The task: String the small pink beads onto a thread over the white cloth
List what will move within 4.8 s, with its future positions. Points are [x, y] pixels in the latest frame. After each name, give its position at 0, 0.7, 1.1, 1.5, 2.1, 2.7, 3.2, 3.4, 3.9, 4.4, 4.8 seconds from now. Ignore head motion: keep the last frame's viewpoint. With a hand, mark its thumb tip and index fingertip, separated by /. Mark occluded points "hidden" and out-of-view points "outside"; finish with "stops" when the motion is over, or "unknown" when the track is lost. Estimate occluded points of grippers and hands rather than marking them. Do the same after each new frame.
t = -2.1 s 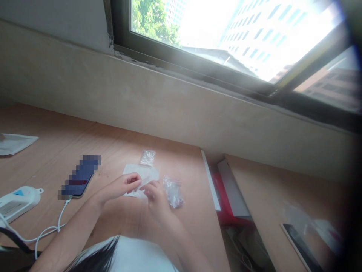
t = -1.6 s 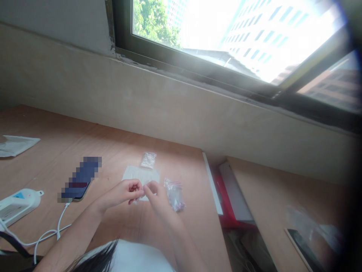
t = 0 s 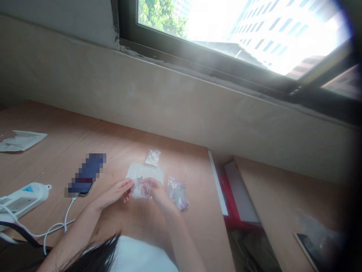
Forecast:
small clear zip bag: [141, 188] [129, 185] [129, 184] [129, 184] [131, 185] [141, 185] [138, 193] [138, 192] [138, 194] [140, 194] [143, 193]
left hand: [136, 181]/[132, 191] [121, 182]/[121, 186] [121, 181]/[121, 185] [122, 178]/[120, 182] [128, 175]/[126, 179] [129, 179]/[131, 182] [141, 177]/[138, 184] [140, 183]/[136, 191] [138, 184]/[134, 194] [139, 186]/[136, 196] [133, 164]/[132, 162]
right hand: [146, 185]/[143, 184] [136, 186]/[139, 187] [139, 187]/[140, 189] [138, 188]/[140, 188] [139, 188]/[141, 188] [151, 180]/[149, 180] [149, 183]/[148, 182] [149, 183]/[149, 183] [147, 184]/[148, 185] [149, 183]/[149, 185] [154, 181]/[153, 183]

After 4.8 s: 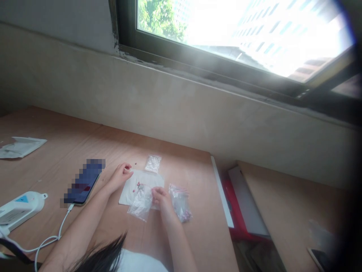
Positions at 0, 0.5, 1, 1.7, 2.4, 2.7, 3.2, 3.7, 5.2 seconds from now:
small clear zip bag: [141, 204] [146, 199] [144, 200] [143, 197] [146, 196] [143, 195] [148, 188] [154, 161] [153, 164]
left hand: [132, 172]/[132, 169] [138, 169]/[139, 168] [143, 181]/[142, 187] [142, 185]/[140, 191] [145, 185]/[142, 193] [142, 180]/[140, 187] [135, 175]/[137, 179] [132, 181]/[132, 186] [144, 199]/[145, 201]
right hand: [153, 191]/[153, 192] [159, 190]/[158, 192] [156, 191]/[155, 189] [152, 188]/[151, 189] [151, 186]/[152, 191] [152, 186]/[150, 190] [154, 181]/[153, 186] [160, 162]/[162, 162] [159, 193]/[156, 191]

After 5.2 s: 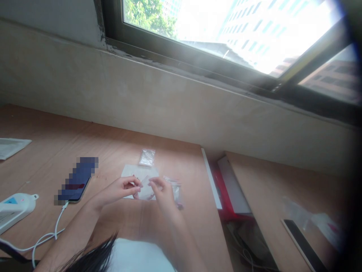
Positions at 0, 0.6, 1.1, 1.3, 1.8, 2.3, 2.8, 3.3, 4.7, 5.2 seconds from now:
small clear zip bag: [146, 189] [142, 191] [143, 185] [143, 189] [139, 192] [122, 187] [122, 187] [124, 187] [128, 187] [130, 187]
left hand: [140, 188]/[140, 190] [145, 190]/[137, 192] [140, 180]/[136, 186] [142, 185]/[138, 189] [134, 184]/[133, 191] [115, 186]/[112, 193] [115, 184]/[110, 192] [120, 179]/[115, 186] [131, 176]/[129, 179] [129, 178]/[128, 181]
right hand: [153, 182]/[151, 181] [146, 185]/[145, 190] [152, 186]/[153, 191] [148, 187]/[147, 188] [146, 190]/[141, 187] [133, 187]/[134, 189] [133, 188]/[134, 190] [134, 188]/[135, 191] [136, 188]/[136, 190] [140, 186]/[140, 188]

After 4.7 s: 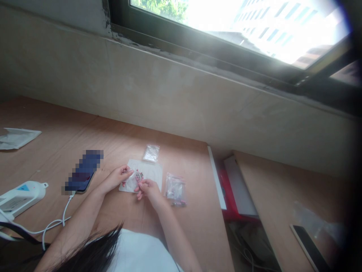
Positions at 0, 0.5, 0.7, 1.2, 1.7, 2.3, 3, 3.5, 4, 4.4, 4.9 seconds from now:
small clear zip bag: [131, 181] [133, 182] [137, 186] [138, 189] [141, 189] [140, 191] [142, 184] [152, 152] stops
left hand: [135, 172]/[133, 174] [132, 173]/[131, 176] [129, 178]/[132, 179] [140, 172]/[140, 177] [140, 174]/[140, 179] [145, 176]/[143, 183] [139, 168]/[138, 173] [130, 170]/[130, 172] stops
right hand: [139, 183]/[140, 185] [143, 182]/[143, 183] [149, 179]/[150, 179] [154, 178]/[154, 174] [152, 176]/[151, 179] [147, 177]/[146, 179] [142, 184]/[144, 189] [157, 158]/[155, 157] [156, 155]/[158, 153] [172, 178]/[176, 174] [184, 186]/[181, 185]

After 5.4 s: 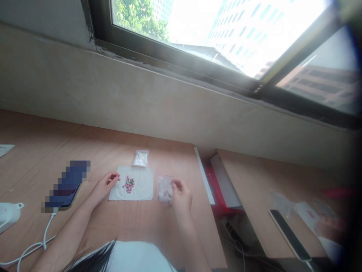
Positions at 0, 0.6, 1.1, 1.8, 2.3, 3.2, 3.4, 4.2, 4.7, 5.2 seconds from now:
small clear zip bag: [166, 190] [138, 191] [133, 191] [138, 192] [127, 193] [114, 188] [116, 187] [118, 186] [126, 195] [129, 199]
left hand: [121, 177]/[122, 177] [134, 188]/[136, 191] [137, 188]/[134, 195] unknown
right hand: [173, 185]/[171, 182] [147, 181]/[142, 182] [136, 187]/[135, 193] [140, 190]/[137, 189] [132, 187]/[132, 186] [126, 190]/[129, 191] [126, 190]/[129, 191] [129, 189]/[129, 185] [141, 181]/[138, 178] [142, 182]/[142, 186]

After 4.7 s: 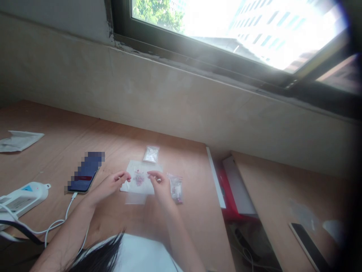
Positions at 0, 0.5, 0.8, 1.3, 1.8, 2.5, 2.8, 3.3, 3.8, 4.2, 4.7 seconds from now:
small clear zip bag: [137, 189] [140, 193] [138, 192] [139, 198] [143, 191] [149, 165] [151, 153] stops
small clear zip bag: hidden hidden hidden hidden hidden hidden hidden [173, 183] [171, 188] [147, 186] [142, 189]
left hand: [128, 176]/[129, 182] [140, 176]/[137, 184] [141, 177]/[140, 185] [138, 180]/[136, 186] [142, 178]/[142, 185] [129, 175]/[131, 179] [129, 179]/[130, 183] [128, 180]/[129, 184] [130, 177]/[133, 178] [142, 186]/[143, 189] [143, 192]/[138, 194]
right hand: [151, 177]/[149, 174] [152, 179]/[152, 182] [149, 179]/[147, 182] [147, 181]/[147, 184] [151, 177]/[148, 183] [155, 164]/[153, 167] [157, 154]/[157, 155] [174, 184]/[176, 180] [174, 183]/[171, 181] [155, 183]/[153, 182] [145, 187]/[145, 193]

